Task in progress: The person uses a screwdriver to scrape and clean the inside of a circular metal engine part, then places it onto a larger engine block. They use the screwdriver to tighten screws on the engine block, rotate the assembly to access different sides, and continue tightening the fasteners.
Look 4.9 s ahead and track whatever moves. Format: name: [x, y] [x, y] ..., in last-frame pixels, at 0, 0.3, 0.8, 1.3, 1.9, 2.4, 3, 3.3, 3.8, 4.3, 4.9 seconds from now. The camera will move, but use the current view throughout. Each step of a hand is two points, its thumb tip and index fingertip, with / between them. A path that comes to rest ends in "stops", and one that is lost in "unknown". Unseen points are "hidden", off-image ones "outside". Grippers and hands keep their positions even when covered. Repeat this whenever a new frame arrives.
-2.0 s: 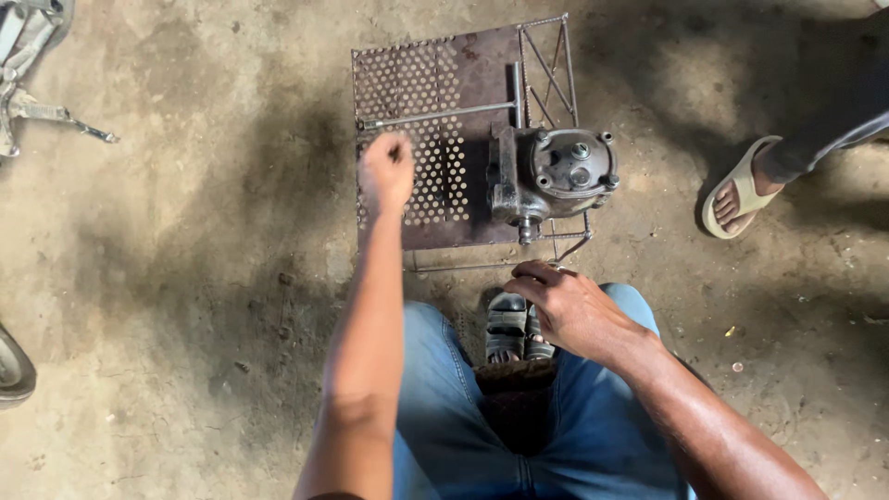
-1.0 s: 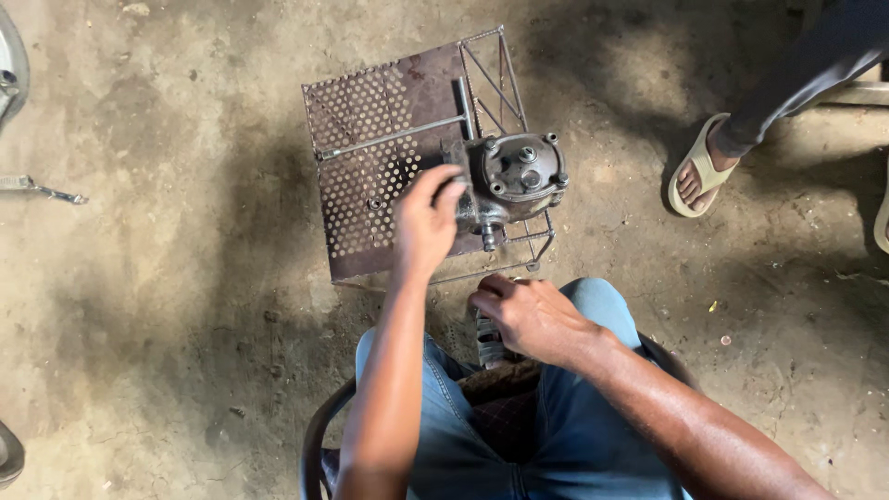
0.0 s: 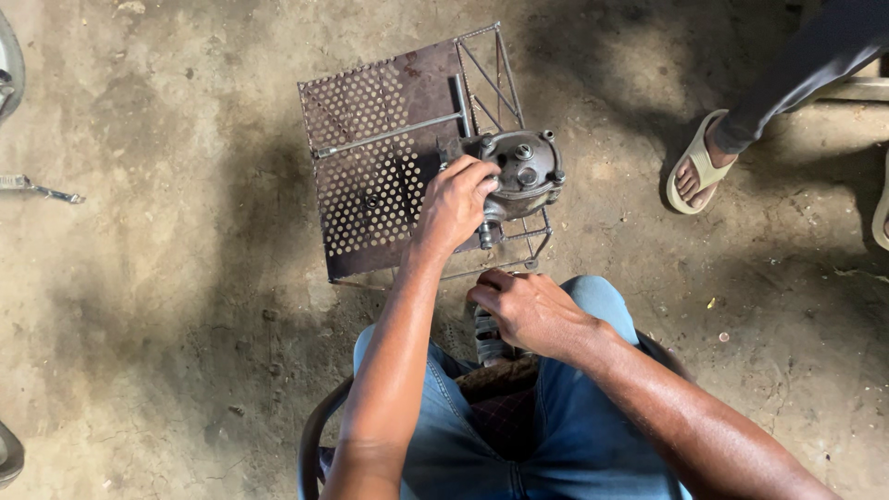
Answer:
green-handled screwdriver: hidden hidden [510, 259] [408, 152] [428, 161] [421, 161] [433, 155] stops
metal engine block with round cover: [513, 176] [513, 176] [513, 176] [493, 175] [497, 181] stops
left hand: [494, 183]/[496, 169] [495, 189]/[498, 174] [481, 263]/[495, 227] [415, 169]/[403, 160] [433, 174]/[418, 164] [428, 173]/[408, 158] [426, 199]/[416, 158] stops
right hand: [501, 313]/[476, 296] [502, 315]/[476, 297] [489, 267]/[489, 252] [511, 182]/[502, 158] [500, 203]/[501, 171] [505, 202]/[500, 181] [507, 201]/[511, 174] [503, 200]/[509, 180] [506, 203]/[509, 177] stops

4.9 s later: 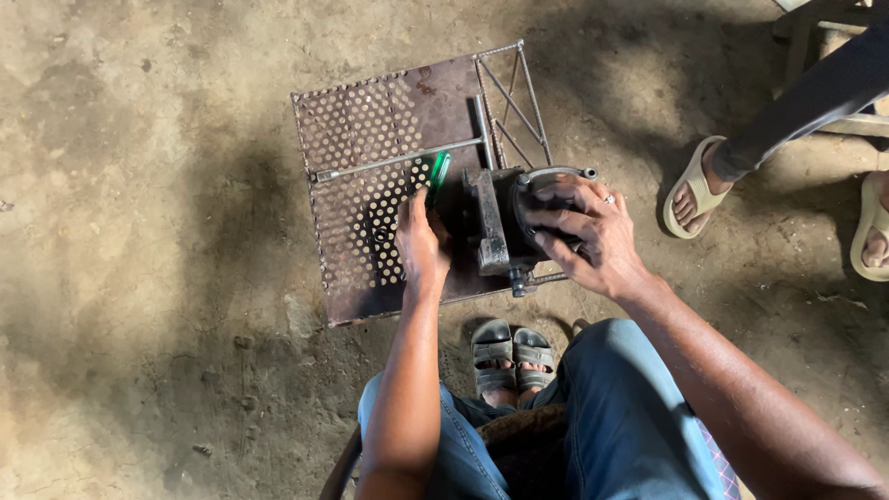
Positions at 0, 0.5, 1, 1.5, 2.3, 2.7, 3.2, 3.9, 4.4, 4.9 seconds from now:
green-handled screwdriver: [436, 178] [437, 177] [437, 178] [437, 178] [436, 178] [435, 179] [432, 178] [538, 120] [678, 72] [640, 76]
metal engine block with round cover: [525, 219] [525, 219] [526, 219] [526, 219] [525, 219] [525, 218] [527, 218] [552, 218] [554, 202] [549, 202]
left hand: [426, 218]/[421, 184] [429, 221]/[421, 185] [430, 220]/[421, 185] [430, 221]/[422, 185] [427, 221]/[421, 184] [427, 219]/[421, 184] [424, 221]/[417, 184] [523, 165]/[507, 131] [577, 153]/[585, 128] [574, 156]/[571, 146]
right hand: [540, 243]/[535, 216] [532, 241]/[542, 220] [541, 242]/[534, 215] [537, 243]/[538, 212] [534, 240]/[538, 219] [537, 240]/[533, 220] [533, 236]/[535, 222] [554, 193]/[575, 183] [673, 50]/[716, 4] [636, 52]/[660, 29]

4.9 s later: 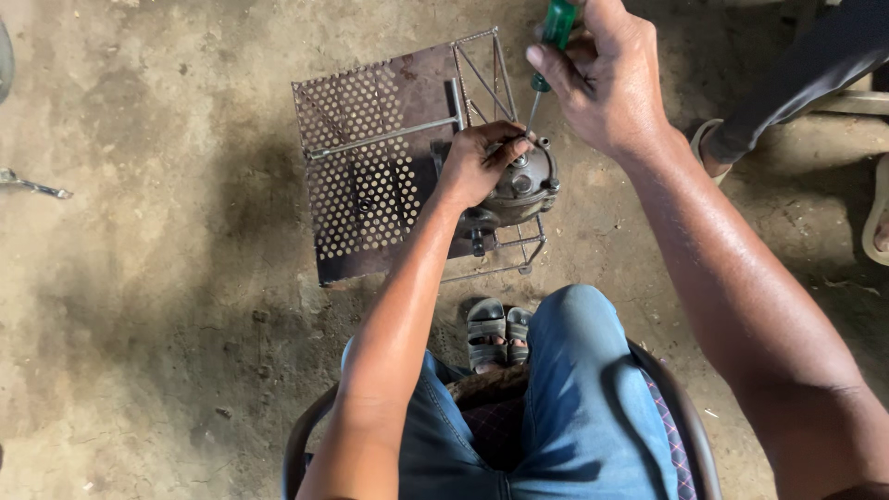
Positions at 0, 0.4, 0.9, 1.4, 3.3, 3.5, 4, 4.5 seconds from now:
green-handled screwdriver: [546, 62] [535, 80] [540, 72] [542, 74] [531, 87] stops
right hand: [538, 42]/[557, 21] [543, 15]/[531, 34] outside/[555, 10] outside outside/[541, 6] outside/[522, 35] [522, 13]/[527, 14] outside/[540, 15]

